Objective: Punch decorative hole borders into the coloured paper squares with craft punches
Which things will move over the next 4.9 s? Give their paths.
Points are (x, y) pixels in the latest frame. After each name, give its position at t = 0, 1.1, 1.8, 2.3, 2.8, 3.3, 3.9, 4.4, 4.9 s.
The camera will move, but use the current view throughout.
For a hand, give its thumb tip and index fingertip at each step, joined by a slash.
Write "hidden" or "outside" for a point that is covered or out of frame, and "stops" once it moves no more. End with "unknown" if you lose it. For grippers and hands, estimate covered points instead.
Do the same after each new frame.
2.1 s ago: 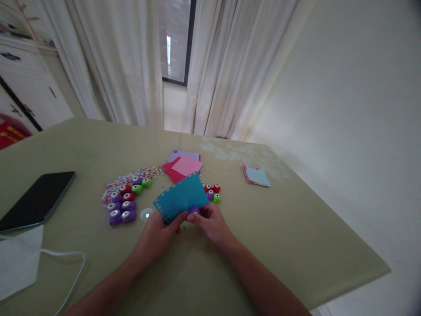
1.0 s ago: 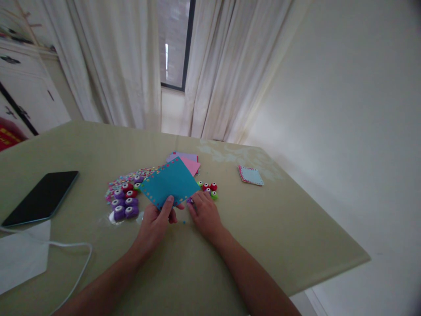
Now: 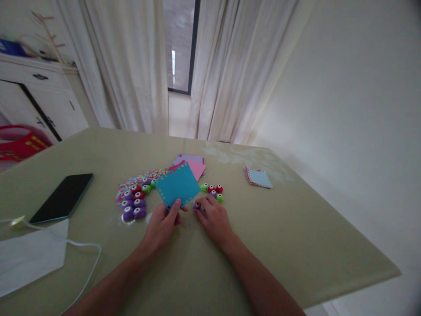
blue paper square: (178, 185) (182, 187) (184, 191) (179, 194) (179, 201) (191, 191) (178, 188) (186, 189) (185, 188)
purple craft punch: (197, 206) (204, 202) (208, 200) stops
green craft punch: (153, 183) (153, 183) (153, 183) (153, 183) (153, 183) (173, 189) (206, 197) (210, 197) (224, 190)
left hand: (183, 199)/(185, 211) (185, 201)/(187, 207) (186, 202)/(188, 209) (188, 202)/(187, 204) (188, 204)/(186, 206) (190, 204)/(188, 201) (185, 200)/(186, 204) (182, 197)/(167, 183) (182, 203)/(178, 189)
right hand: (197, 208)/(195, 205) (202, 203)/(200, 201) (210, 196)/(208, 194) (177, 180)/(187, 187) (161, 178)/(158, 178) (155, 181)/(154, 182) (203, 199)/(206, 187) (213, 197)/(207, 194) (224, 188)/(220, 189)

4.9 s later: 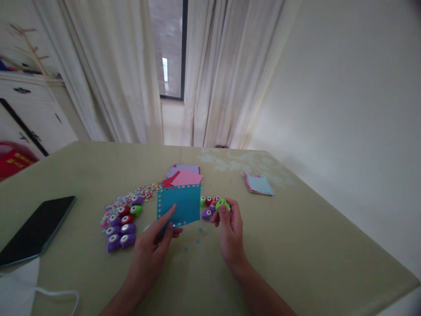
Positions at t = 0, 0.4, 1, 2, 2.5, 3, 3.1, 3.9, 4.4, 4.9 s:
blue paper square: (180, 205) (175, 212) (186, 214) (174, 213) (173, 205) (163, 201) (164, 202) (181, 212) (175, 213) (166, 210)
green craft punch: (222, 205) (204, 218) (193, 229) (193, 223) (193, 227) (188, 232) (189, 232) hidden hidden (188, 228)
left hand: (177, 224)/(172, 206) (179, 226)/(179, 216) (189, 236)/(189, 229) (174, 220)/(159, 200) (172, 216)/(169, 223) (167, 215)/(171, 229) (167, 215)/(171, 230) (183, 231)/(182, 250) (186, 232)/(183, 240) (179, 225)/(171, 243)
right hand: (222, 204)/(218, 203) (201, 217)/(194, 216) (188, 234)/(187, 224) (186, 232)/(189, 218) (183, 240)/(185, 223) (177, 243)/(181, 232) (177, 243)/(181, 231) (193, 221)/(195, 226) (188, 226)/(191, 230) (178, 240)/(187, 227)

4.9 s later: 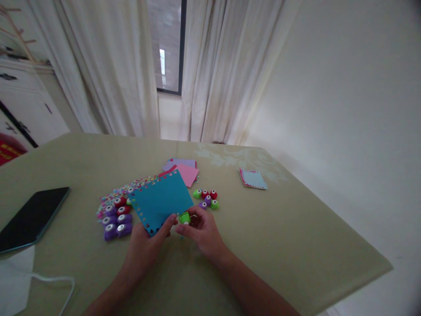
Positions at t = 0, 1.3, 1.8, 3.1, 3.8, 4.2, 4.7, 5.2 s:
blue paper square: (162, 201) (172, 203) (173, 203) (173, 203) stops
left hand: (175, 216)/(167, 233) (178, 219)/(173, 230) (179, 219)/(174, 229) (179, 219)/(174, 231) (179, 218)/(173, 231) (180, 219)/(175, 229) (186, 220)/(183, 216) (186, 221)/(184, 216)
right hand: (174, 229)/(183, 217) (184, 220)/(182, 219) (184, 219)/(184, 219) (183, 219)/(183, 220) (183, 219)/(183, 220) (182, 218)/(186, 222) (181, 218)/(183, 219) (178, 221)/(181, 220)

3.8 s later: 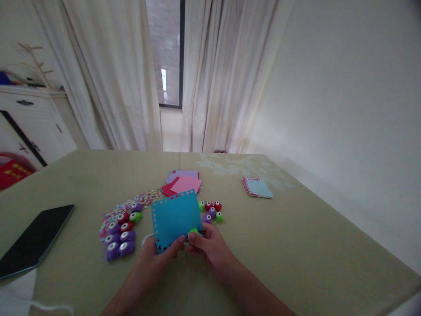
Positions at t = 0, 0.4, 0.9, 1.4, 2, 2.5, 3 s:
blue paper square: (176, 219) (177, 219) (177, 218) (176, 221) (170, 215) (156, 210) (164, 210)
green craft punch: (193, 233) (193, 234) (192, 234) (192, 235) (192, 230) (213, 213) hidden
left hand: (183, 234)/(177, 248) (184, 235)/(179, 246) (190, 236)/(187, 231) (191, 237)/(188, 232) (174, 223)/(176, 227) (170, 219)/(170, 218) (177, 224)/(173, 221)
right hand: (187, 234)/(187, 236) (187, 233)/(190, 238) (185, 234)/(187, 234) (182, 237)/(185, 235) (185, 231)/(187, 227) (206, 210)/(205, 210) (220, 202)/(221, 204)

